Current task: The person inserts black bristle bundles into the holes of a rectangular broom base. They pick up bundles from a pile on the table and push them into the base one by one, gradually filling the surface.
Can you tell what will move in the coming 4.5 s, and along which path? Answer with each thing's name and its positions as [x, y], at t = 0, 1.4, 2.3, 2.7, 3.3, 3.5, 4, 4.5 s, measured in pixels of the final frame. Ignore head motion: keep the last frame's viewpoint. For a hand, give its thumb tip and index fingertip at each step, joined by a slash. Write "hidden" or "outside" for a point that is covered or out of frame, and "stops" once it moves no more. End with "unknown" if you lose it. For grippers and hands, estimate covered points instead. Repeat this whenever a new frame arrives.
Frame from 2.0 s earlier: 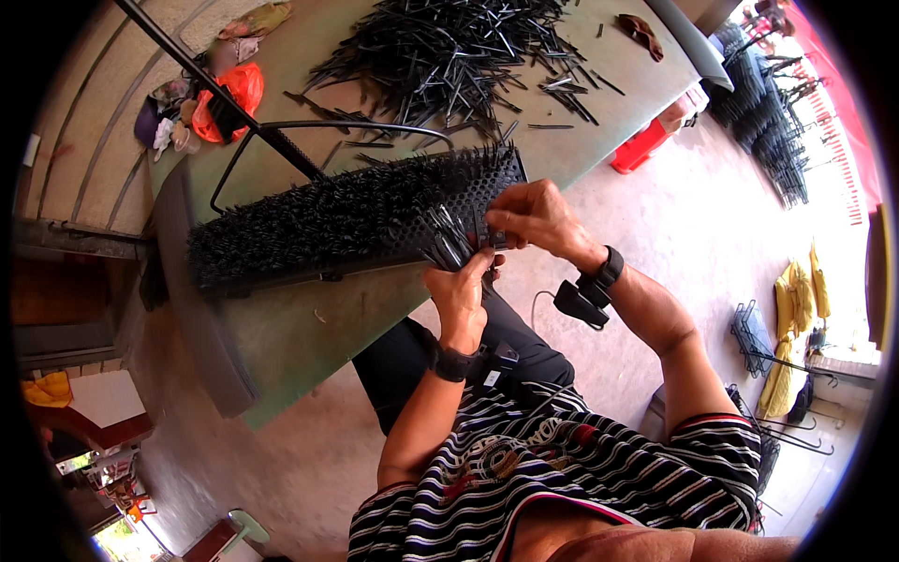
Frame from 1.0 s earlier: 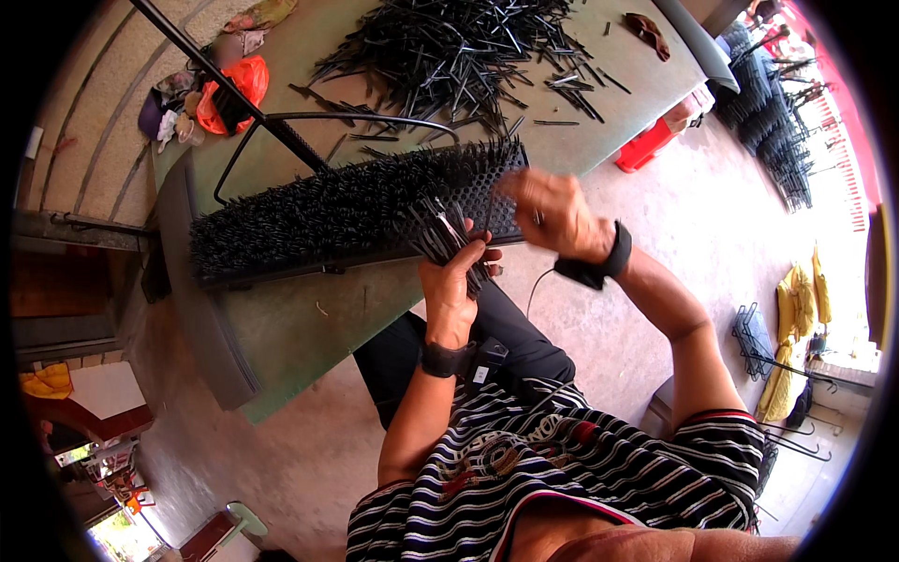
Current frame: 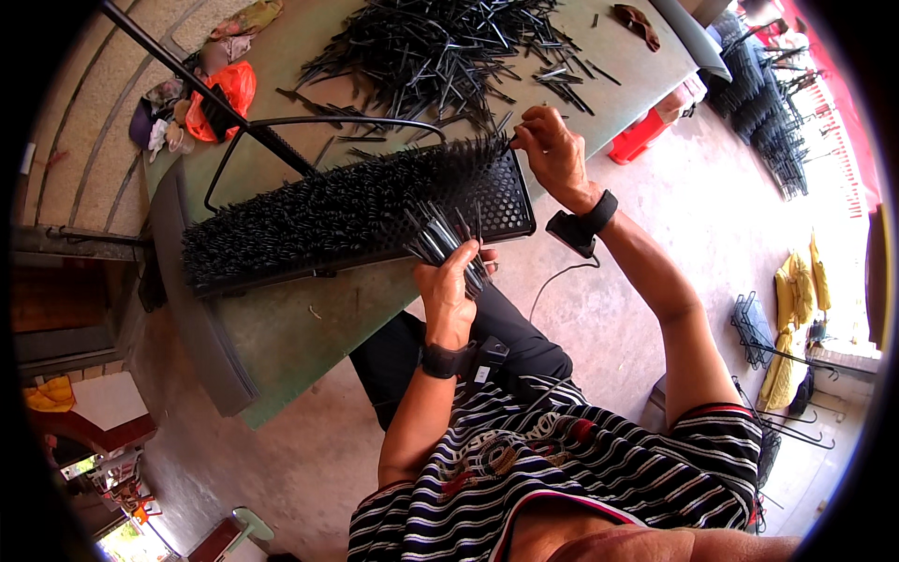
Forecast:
bunch of black bristles: [447, 242] [450, 243] [466, 253] [456, 252] [439, 251] [440, 247] [444, 251] [437, 258]
left hand: [474, 242]/[470, 234] [482, 248]/[477, 243] [493, 262]/[489, 246] [489, 258]/[481, 248] [471, 246]/[465, 236] [461, 243]/[456, 231] [477, 251]/[472, 246] [468, 255]/[459, 244]
right hand: [521, 130]/[525, 118] [497, 156]/[491, 150] [500, 143]/[504, 134] [485, 156]/[484, 149] [504, 209]/[501, 204] [493, 292]/[481, 267] [479, 228]/[478, 224] [499, 158]/[504, 138]

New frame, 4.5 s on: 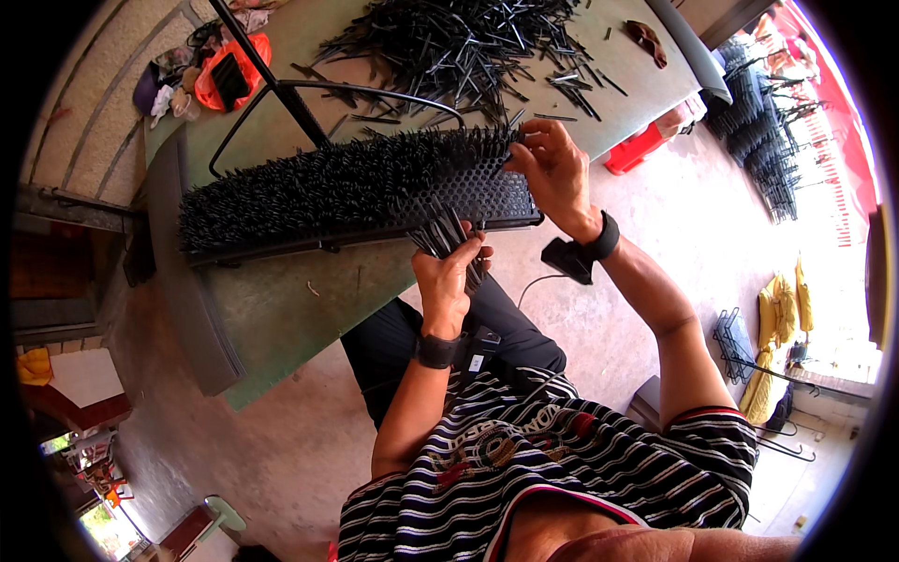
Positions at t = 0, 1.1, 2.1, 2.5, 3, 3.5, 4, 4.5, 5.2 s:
left hand: [478, 238]/[470, 227] [488, 238]/[481, 224] [488, 244]/[484, 230] [481, 249]/[477, 225] [487, 245]/[486, 236] [472, 236]/[469, 227] [472, 240]/[465, 230] [483, 245]/[477, 236] [477, 254]/[470, 242]
right hand: [518, 146]/[524, 129] [521, 142]/[529, 131] [476, 234]/[478, 228] [480, 228]/[480, 229] [475, 223]/[477, 224] [477, 214]/[479, 219] [482, 199]/[481, 209] [478, 210]/[481, 219] [495, 153]/[487, 169]

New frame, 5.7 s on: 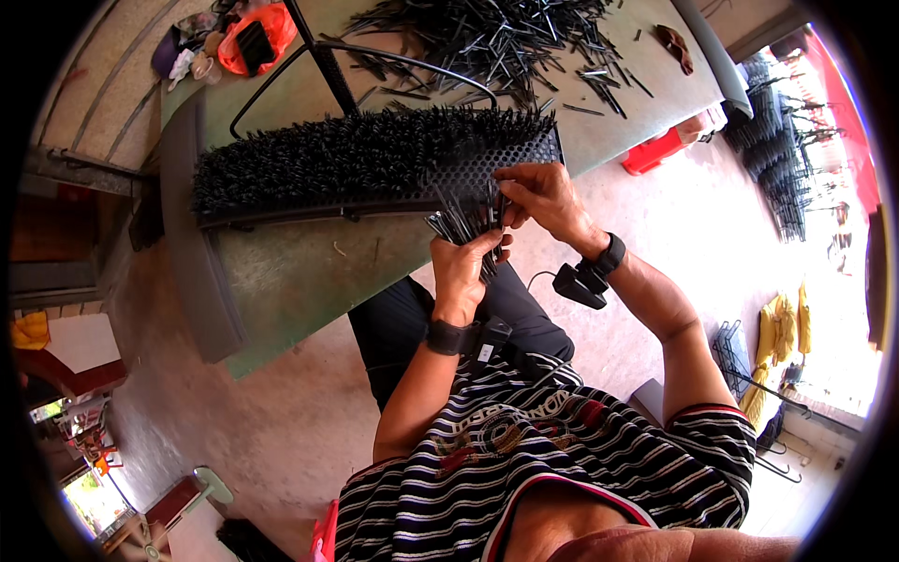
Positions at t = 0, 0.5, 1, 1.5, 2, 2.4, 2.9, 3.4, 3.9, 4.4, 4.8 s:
bunch of black bristles: [465, 226] [462, 227] [458, 226] [471, 228] [460, 229] [444, 223] [444, 222] [439, 228] stops
left hand: [502, 229]/[494, 214] [492, 232]/[488, 229] [488, 230]/[485, 223] [508, 230]/[504, 217] [491, 227]/[487, 220] [475, 216]/[476, 211] [479, 224]/[472, 212] [471, 227]/[464, 218] [469, 227]/[463, 218] [479, 227]/[471, 217] [472, 229]/[464, 219]
right hand: [505, 184]/[497, 179] [540, 130]/[547, 116] [508, 146]/[506, 140] [497, 207]/[503, 207] [498, 208]/[499, 214] [507, 256]/[489, 234] [488, 202]/[494, 204] [513, 133]/[519, 122] [506, 136]/[511, 130] [492, 174]/[493, 173] [505, 139]/[508, 130]

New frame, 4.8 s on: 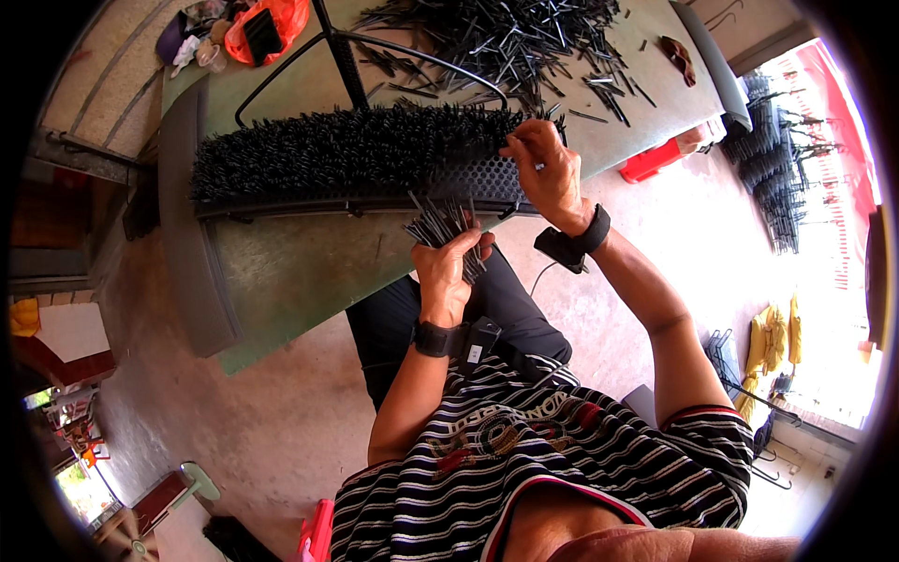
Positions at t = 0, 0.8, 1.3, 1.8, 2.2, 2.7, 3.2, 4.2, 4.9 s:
bunch of black bristles: [447, 229] [456, 228] [447, 227] [454, 228] [445, 227] [446, 227] [443, 228] [432, 232] [421, 236]
left hand: [477, 229]/[469, 219] [487, 227]/[479, 214] [480, 226]/[472, 214] [490, 227]/[478, 212] [476, 229]/[471, 218] [479, 227]/[471, 219] [474, 225]/[468, 217] [465, 229]/[457, 216] [449, 229]/[442, 219]
right hand: [514, 141]/[518, 132] [513, 148]/[512, 131] [501, 144]/[504, 131] [488, 182]/[488, 172] [495, 144]/[500, 126] [475, 149]/[475, 147] [489, 177]/[485, 163] [464, 189]/[462, 178] [452, 161]/[449, 154]

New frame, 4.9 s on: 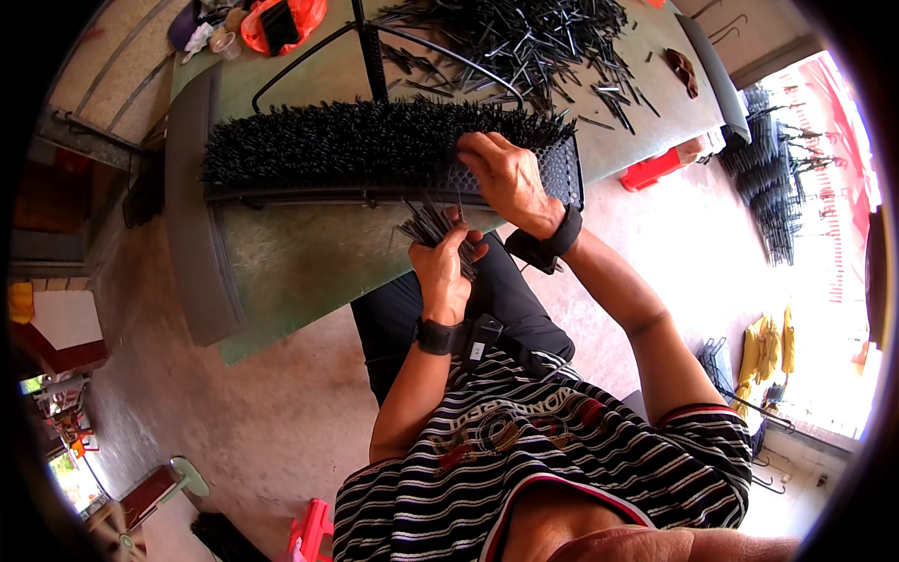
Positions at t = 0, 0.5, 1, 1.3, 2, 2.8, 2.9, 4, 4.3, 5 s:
bunch of black bristles: [435, 229] [441, 228] [442, 227] [440, 227] [439, 229] [451, 228] [451, 228] [456, 226] [448, 228] [443, 230]
left hand: [463, 223]/[456, 213] [472, 222]/[466, 210] [471, 225]/[465, 210] [472, 221]/[464, 209] [469, 222]/[462, 212] [482, 225]/[477, 212] [481, 226]/[477, 212] [478, 220]/[478, 209] [475, 227]/[474, 218] [468, 222]/[465, 219]
right hand: [471, 156]/[469, 149] [476, 182]/[481, 176] [476, 153]/[480, 134] [467, 170]/[471, 161] [477, 159]/[480, 144] [495, 159]/[501, 151] [498, 153]/[507, 142] [502, 255]/[490, 239] [521, 163]/[521, 149] [492, 152]/[493, 144]

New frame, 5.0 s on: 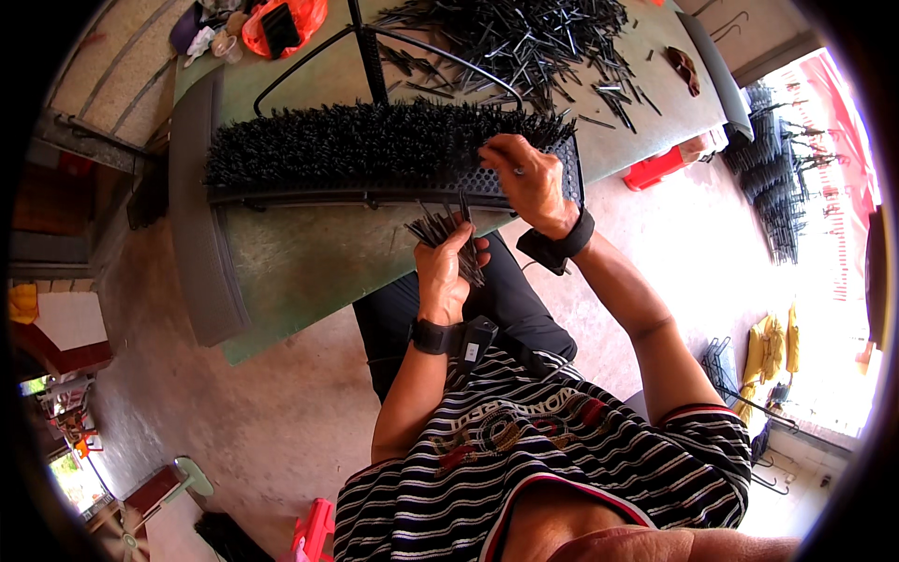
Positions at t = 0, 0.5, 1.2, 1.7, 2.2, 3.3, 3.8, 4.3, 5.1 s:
bunch of black bristles: [444, 230] [448, 230] [444, 232] [428, 233] [433, 233] [448, 231] [449, 230] [467, 236] [472, 225]
black bristle piece: hidden hidden [473, 211] [496, 211] hidden hidden hidden hidden hidden
left hand: [468, 222]/[465, 219] [475, 223]/[469, 217] [475, 222]/[474, 218] [457, 224]/[447, 217] [460, 223]/[454, 215] [471, 224]/[472, 212] [475, 228]/[472, 216] [495, 235]/[494, 232] [498, 220]/[498, 215]
right hand: [491, 153]/[492, 144] [484, 158]/[484, 152] [478, 210]/[479, 210] [503, 188]/[501, 174] [490, 157]/[496, 134] [495, 154]/[502, 142] [473, 174]/[469, 163] [464, 216]/[460, 196] [495, 190]/[498, 191]

